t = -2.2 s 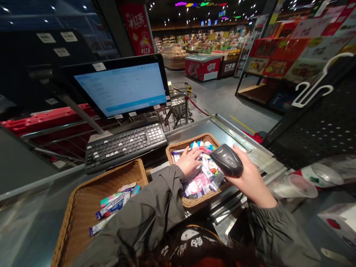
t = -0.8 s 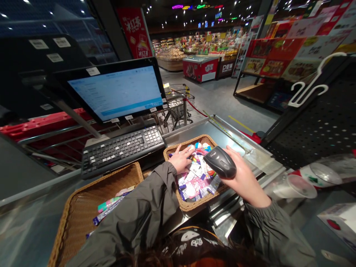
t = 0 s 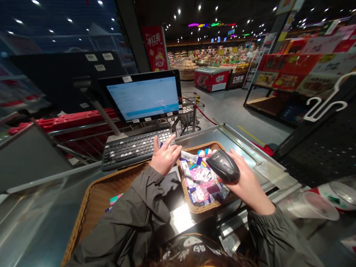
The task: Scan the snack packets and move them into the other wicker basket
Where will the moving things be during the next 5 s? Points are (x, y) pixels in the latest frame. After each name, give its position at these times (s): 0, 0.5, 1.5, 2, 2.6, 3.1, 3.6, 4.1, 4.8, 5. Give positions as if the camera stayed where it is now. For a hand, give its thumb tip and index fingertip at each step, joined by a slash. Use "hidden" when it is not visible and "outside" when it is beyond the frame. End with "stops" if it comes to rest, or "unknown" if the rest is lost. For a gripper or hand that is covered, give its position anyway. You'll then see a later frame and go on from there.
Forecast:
black handheld barcode scanner: (223, 166) (180, 176) (154, 188) (160, 187) (159, 186) (163, 182) (183, 174) (229, 170) (249, 169) (252, 169)
white and purple snack packet: (189, 157) (160, 160) (139, 162) (140, 164) (138, 182) (147, 185) hidden hidden hidden hidden
left hand: (178, 153)/(183, 150) (146, 166)/(149, 166) (124, 172)/(124, 173) (126, 175)/(125, 177) (130, 192)/(128, 191) (137, 189)/(138, 189) (149, 179)/(149, 177) (186, 172)/(185, 164) (211, 156)/(214, 153) (212, 154)/(211, 156)
right hand: (221, 176)/(222, 155) (184, 187)/(176, 172) (162, 200)/(151, 182) (168, 200)/(157, 182) (167, 198)/(157, 182) (168, 194)/(160, 177) (185, 185)/(181, 166) (227, 181)/(228, 162) (247, 179)/(248, 160) (249, 178)/(252, 160)

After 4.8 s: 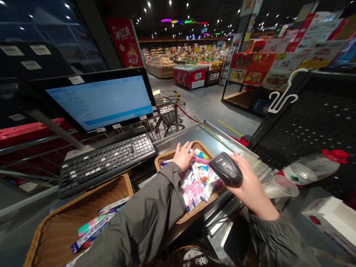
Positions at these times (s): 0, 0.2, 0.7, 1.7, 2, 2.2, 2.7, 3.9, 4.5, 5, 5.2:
black handheld barcode scanner: (226, 169) (229, 168) (229, 167) (217, 171) (201, 177) (191, 183) (161, 200) (151, 205) (142, 209) (134, 213) (135, 211)
pink candy stick: (202, 161) (202, 160) (200, 162) (182, 155) (158, 161) (140, 167) (105, 182) (94, 193) (91, 217) (101, 229) (105, 234)
left hand: (192, 158)/(195, 154) (193, 155)/(193, 157) (191, 160)/(193, 159) (168, 156)/(169, 157) (142, 164)/(142, 163) (124, 172)/(125, 171) (87, 191)/(90, 187) (76, 204)/(78, 200) (72, 231)/(75, 227) (87, 238)/(91, 232) (98, 240)/(102, 232)
right hand: (225, 179)/(224, 159) (227, 178)/(228, 159) (227, 177)/(229, 158) (215, 183)/(215, 163) (202, 189)/(199, 170) (194, 194)/(189, 171) (167, 212)/(155, 192) (158, 218)/(145, 195) (150, 221)/(135, 203) (141, 224)/(128, 205) (142, 224)/(129, 204)

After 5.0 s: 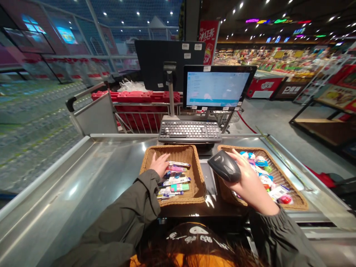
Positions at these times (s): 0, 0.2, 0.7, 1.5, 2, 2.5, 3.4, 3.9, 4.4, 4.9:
black handheld barcode scanner: (224, 166) (225, 166) (264, 167) (316, 185) (310, 178) (311, 177) (253, 171) (244, 172) (244, 174) (240, 175)
pink candy stick: (176, 169) (175, 174) (180, 178) stops
silver-grey snack packet: hidden hidden hidden hidden hidden (257, 161) (226, 146) (215, 147) (208, 147) (202, 148)
left hand: (167, 169)/(169, 168) (170, 175)/(171, 172) (185, 169)/(186, 159) (251, 169)/(250, 168) (255, 165)/(252, 160) (255, 162)/(255, 164) (218, 136)/(216, 138) (206, 134)/(206, 136) unknown
right hand: (227, 177)/(223, 159) (227, 177)/(223, 159) (261, 177)/(263, 161) (307, 193)/(315, 173) (304, 188)/(310, 168) (304, 185)/(311, 166) (255, 180)/(249, 162) (247, 181)/(241, 164) (246, 184)/(241, 165) (243, 184)/(236, 168)

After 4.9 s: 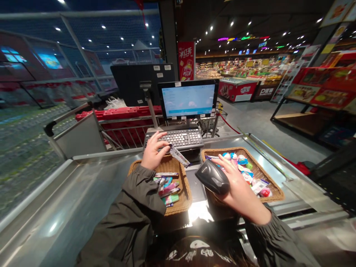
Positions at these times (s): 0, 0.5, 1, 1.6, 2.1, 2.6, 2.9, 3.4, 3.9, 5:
black handheld barcode scanner: (212, 177) (204, 178) (199, 179) (196, 179) (213, 177) (273, 176) (291, 177) (296, 177) (290, 175) (235, 175)
silver-grey snack packet: (179, 156) (166, 166) (170, 183) (162, 206) hidden hidden hidden hidden hidden hidden
white and blue egg-shaped candy: hidden hidden hidden hidden hidden hidden hidden hidden (239, 176) (198, 150)
left hand: (168, 146)/(169, 148) (157, 157)/(159, 158) (165, 176)/(165, 178) (153, 203)/(152, 200) (175, 186)/(178, 179) (219, 179)/(221, 170) (241, 176)/(244, 171) (248, 171)/(250, 173) (236, 172)/(233, 172) (190, 146)/(189, 150)
right hand: (216, 185)/(209, 170) (208, 187)/(201, 175) (202, 190)/(195, 174) (199, 189)/(192, 172) (216, 187)/(210, 168) (268, 184)/(270, 166) (284, 184)/(292, 166) (288, 184)/(295, 168) (283, 183)/(288, 167) (237, 184)/(230, 166)

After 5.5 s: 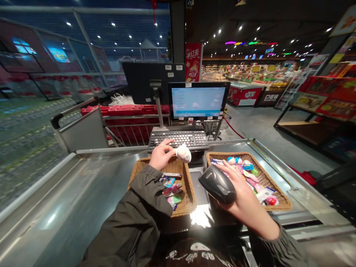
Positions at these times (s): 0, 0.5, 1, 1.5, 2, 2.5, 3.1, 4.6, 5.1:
black handheld barcode scanner: (217, 184) (213, 184) (214, 184) (217, 185) (212, 187) (212, 187) (243, 183) (309, 201) (302, 201)
white and blue egg-shaped candy: (184, 154) (184, 152) (183, 152) (182, 154) (177, 172) (179, 199) hidden hidden hidden
left hand: (175, 151)/(174, 155) (176, 150)/(175, 155) (176, 150)/(174, 154) (174, 153)/(173, 156) (170, 170)/(170, 173) (177, 189)/(175, 191) (195, 178)/(194, 176) (261, 191)/(263, 190) (254, 191)/(256, 188)
right hand: (221, 193)/(213, 177) (216, 194)/(209, 178) (217, 194)/(210, 174) (220, 196)/(213, 175) (215, 198)/(208, 180) (215, 198)/(209, 181) (243, 194)/(241, 174) (306, 214)/(308, 188) (301, 213)/(302, 188)

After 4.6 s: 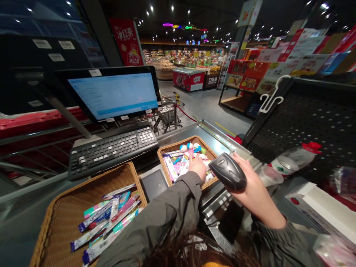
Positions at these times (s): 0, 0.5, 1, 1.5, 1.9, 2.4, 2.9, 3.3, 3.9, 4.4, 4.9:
black handheld barcode scanner: (228, 172) (223, 175) (224, 172) (203, 171) (183, 176) (166, 186) (164, 189) (161, 190) (153, 193) (144, 197) (146, 194)
white and purple snack packet: (209, 177) (204, 170) (200, 153) (164, 149) (133, 154) (112, 167) (108, 170) (102, 180) (89, 206) (83, 226) hidden
left hand: (207, 170)/(209, 168) (203, 172)/(204, 168) (192, 155)/(192, 154) (158, 154)/(157, 154) (131, 160)/(131, 157) (116, 169)/(117, 164) (112, 171)/(114, 166) (107, 182)/(107, 179) (92, 212)/(91, 212) (94, 226)/(88, 226) (102, 207)/(101, 205)
right hand: (228, 184)/(226, 161) (224, 186)/(221, 164) (223, 182)/(221, 162) (203, 182)/(199, 162) (186, 185)/(177, 170) (170, 196)/(160, 174) (170, 199)/(158, 178) (166, 201)/(155, 180) (159, 204)/(147, 182) (151, 207)/(138, 185) (152, 206)/(142, 182)

